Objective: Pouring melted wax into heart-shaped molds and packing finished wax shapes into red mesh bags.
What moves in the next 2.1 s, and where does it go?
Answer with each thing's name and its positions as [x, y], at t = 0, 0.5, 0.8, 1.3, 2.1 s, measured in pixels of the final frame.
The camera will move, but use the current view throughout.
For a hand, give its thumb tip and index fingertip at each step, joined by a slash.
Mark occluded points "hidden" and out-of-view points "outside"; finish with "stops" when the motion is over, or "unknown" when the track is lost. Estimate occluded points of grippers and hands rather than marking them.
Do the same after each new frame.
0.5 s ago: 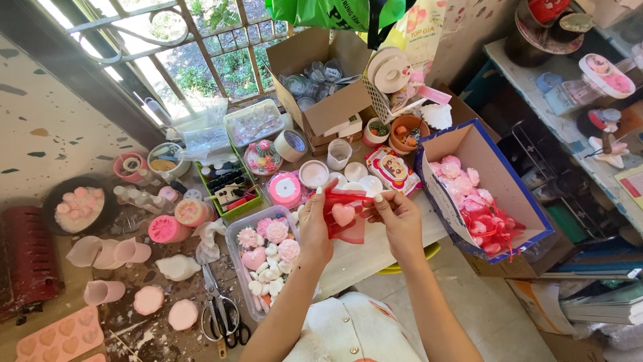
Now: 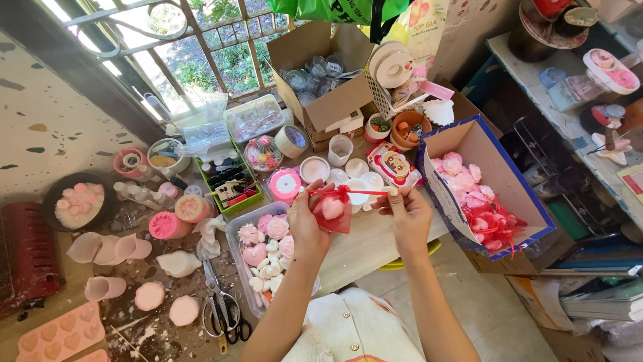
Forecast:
red mesh bag with pink wax heart: [333, 210] [342, 215] [339, 225] [341, 219] [338, 215]
left hand: [301, 191]/[319, 181] [329, 199]/[336, 193] [330, 210]/[336, 203] [333, 201]/[341, 195] [331, 200]/[334, 197]
right hand: [394, 189]/[386, 194] [345, 201]/[349, 201] [329, 209]/[329, 197] [346, 203]/[343, 199] [351, 205]/[348, 201]

